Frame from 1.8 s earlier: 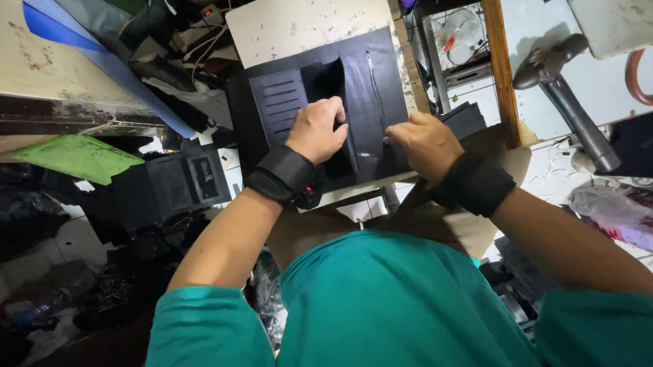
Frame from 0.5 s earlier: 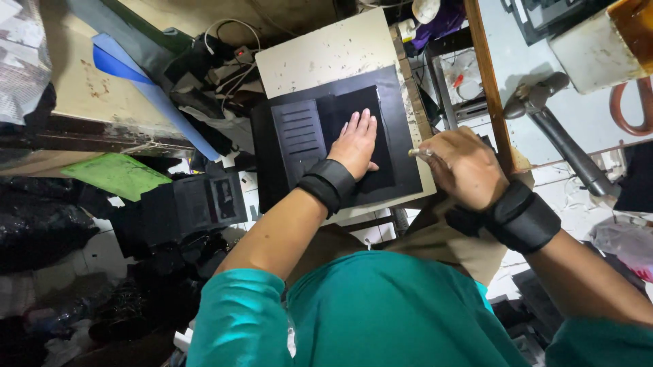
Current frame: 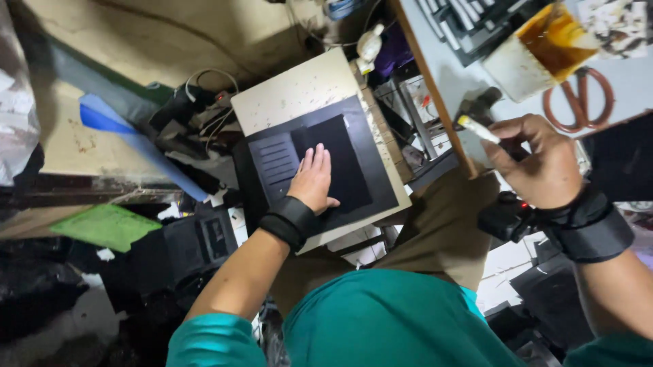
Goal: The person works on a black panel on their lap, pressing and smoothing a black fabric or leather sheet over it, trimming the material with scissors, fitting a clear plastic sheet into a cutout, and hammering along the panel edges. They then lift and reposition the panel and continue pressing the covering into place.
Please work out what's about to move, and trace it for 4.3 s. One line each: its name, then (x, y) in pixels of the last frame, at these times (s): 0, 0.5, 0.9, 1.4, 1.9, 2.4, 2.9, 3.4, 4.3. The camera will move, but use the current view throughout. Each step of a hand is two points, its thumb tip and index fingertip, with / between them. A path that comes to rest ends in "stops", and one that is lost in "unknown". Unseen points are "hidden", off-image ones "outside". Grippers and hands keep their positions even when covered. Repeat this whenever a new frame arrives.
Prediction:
black leather organizer panel with card slots: (316, 171) (316, 171) (316, 171) (316, 171) (316, 171) (323, 160) (329, 163) (326, 171) (323, 130)
cigarette: (477, 128) (610, 99) (632, 54) (608, 31) (619, 30) hidden hidden hidden hidden
left hand: (335, 208)/(326, 152) (345, 202)/(330, 149) (342, 193)/(333, 151) (310, 191)/(297, 161) (296, 194)/(279, 163) (286, 190)/(253, 172) (270, 186)/(255, 191) (279, 188)/(274, 202) (303, 111)/(302, 100)
right hand: (492, 144)/(496, 136) (617, 112)/(627, 117) (644, 63)/(648, 57) (607, 37)/(602, 31) (615, 36)/(615, 29) (548, 68)/(549, 56) (391, 153)/(390, 140) (391, 147)/(389, 134) (373, 205)/(369, 200)

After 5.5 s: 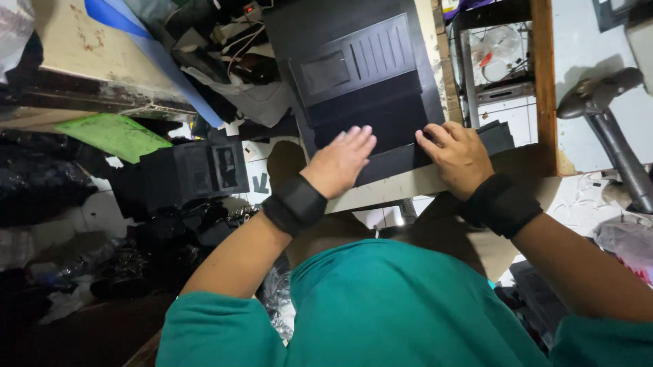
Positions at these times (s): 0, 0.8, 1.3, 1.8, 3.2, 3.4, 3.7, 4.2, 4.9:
left hand: (365, 161)/(373, 138) (337, 161)/(341, 141) (342, 166)/(353, 148) (329, 170)/(340, 153) (312, 154)/(316, 130) (317, 165)/(328, 143) (326, 167)/(334, 150) (327, 178)/(339, 162) (326, 176)/(336, 163)
right hand: (434, 150)/(418, 136) (425, 145)/(410, 133) (426, 143)/(409, 124) (407, 166)/(383, 151) (436, 161)/(418, 128) (420, 161)/(402, 146) (401, 171)/(374, 153) (379, 177)/(360, 161) (418, 178)/(412, 143)

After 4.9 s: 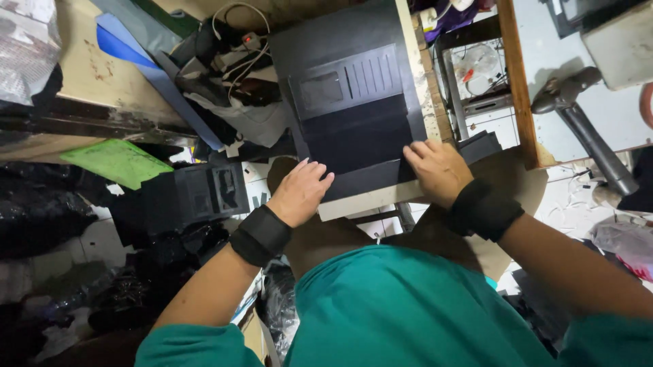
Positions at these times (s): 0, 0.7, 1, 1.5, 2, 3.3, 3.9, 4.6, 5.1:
clear plastic window with black border: hidden hidden hidden hidden outside (564, 56) (370, 97) (327, 102) (327, 93)
short white tape backing strip: hidden hidden hidden hidden hidden hidden (345, 41) (278, 76) (280, 56)
long white tape backing strip: hidden hidden hidden hidden hidden (563, 57) (389, 75) (335, 95) (335, 86)
left hand: (323, 187)/(333, 175) (323, 178)/(337, 159) (346, 180)/(359, 165) (338, 181)/(349, 171) (342, 152)/(334, 151) (371, 105)/(364, 110) (355, 151)/(350, 140) (354, 144)/(344, 127) (358, 143)/(349, 127)
right hand: (413, 183)/(403, 150) (418, 163)/(403, 149) (417, 169)/(402, 158) (441, 153)/(432, 145) outside (606, 6)/(593, 8) (405, 100)/(389, 98) (363, 146)/(362, 147) (367, 144)/(365, 146)

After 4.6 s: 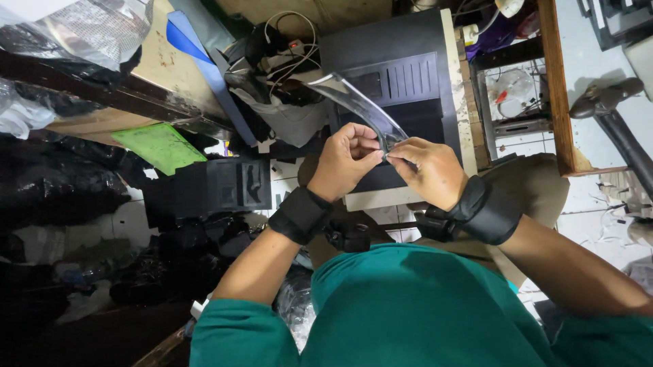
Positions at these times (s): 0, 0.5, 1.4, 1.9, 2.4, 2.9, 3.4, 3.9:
clear plastic window with black border: (362, 110) (364, 102) (360, 104) (362, 106) (385, 108) (390, 139) (393, 133) (403, 147)
short white tape backing strip: (320, 80) (325, 61) (323, 68) (326, 72) (373, 71) (365, 97) (384, 74) (425, 98)
long white tape backing strip: (371, 105) (372, 96) (369, 100) (371, 102) (408, 97) (407, 131) (419, 123) (403, 169)
left hand: (382, 154)/(374, 136) (385, 154)/(379, 138) (386, 153)/(381, 138) (387, 152)/(381, 138) (361, 146)/(353, 131) (373, 170)/(373, 149) (363, 113)/(358, 100) (390, 143)/(396, 109)
right hand: (391, 157)/(389, 158) (394, 156)/(392, 157) (395, 156)/(395, 157) (397, 157)/(397, 160) (449, 168)/(449, 169) (430, 161)/(429, 156) (418, 167)/(426, 133) (412, 116)/(410, 113)

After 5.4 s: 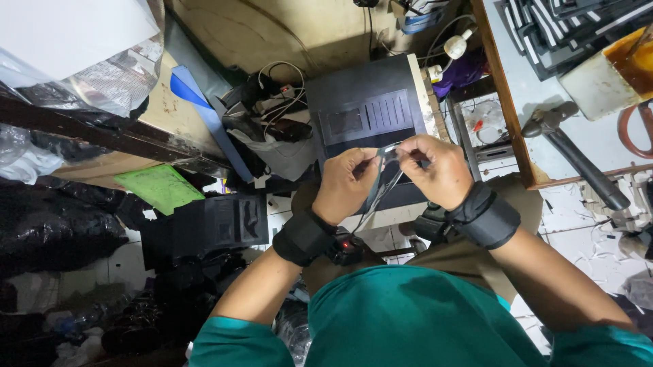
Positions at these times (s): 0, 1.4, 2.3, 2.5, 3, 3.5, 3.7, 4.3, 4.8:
clear plastic window with black border: (382, 183) (384, 182) (368, 154) (360, 150) (363, 142) stops
long white tape backing strip: (388, 189) (397, 187) (392, 144) (385, 144) (386, 138) (381, 138) stops
left hand: (379, 161)/(380, 158) (367, 154)/(370, 151) (373, 182)/(373, 170) (379, 187)/(379, 180) (378, 183)/(377, 179) stops
right hand: (401, 150)/(398, 152) (409, 155)/(409, 154) (395, 183)/(392, 171) (397, 178)/(397, 166) (392, 182)/(390, 183) (393, 186)/(393, 186) (393, 183)/(392, 181) (392, 180)/(389, 177) (390, 177)/(389, 175)

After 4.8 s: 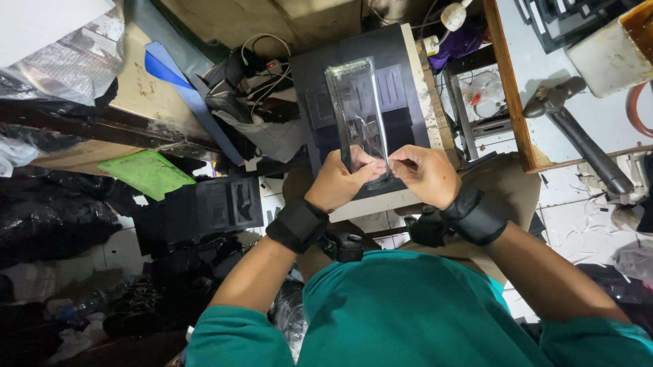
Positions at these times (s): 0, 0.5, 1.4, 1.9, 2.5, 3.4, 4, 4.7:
clear plastic window with black border: (358, 122) (358, 123) (359, 122) (357, 123) (359, 126) (322, 131) (341, 123) (439, 123)
long white tape backing strip: (380, 117) (377, 118) (378, 118) (379, 119) (380, 120) (416, 132) hidden hidden
left hand: (379, 165)/(379, 162) (379, 165)/(381, 163) (381, 167)/(381, 163) (379, 167)/(380, 164) (379, 168)/(380, 165) (337, 166)/(339, 165) (366, 143)/(379, 142) (379, 149)/(375, 147)
right hand: (391, 161)/(389, 158) (392, 162)/(392, 158) (397, 161)/(393, 158) (394, 162)/(391, 159) (394, 166)/(392, 163) (444, 168)/(448, 164) (394, 193)/(392, 154) (484, 138)/(492, 139)

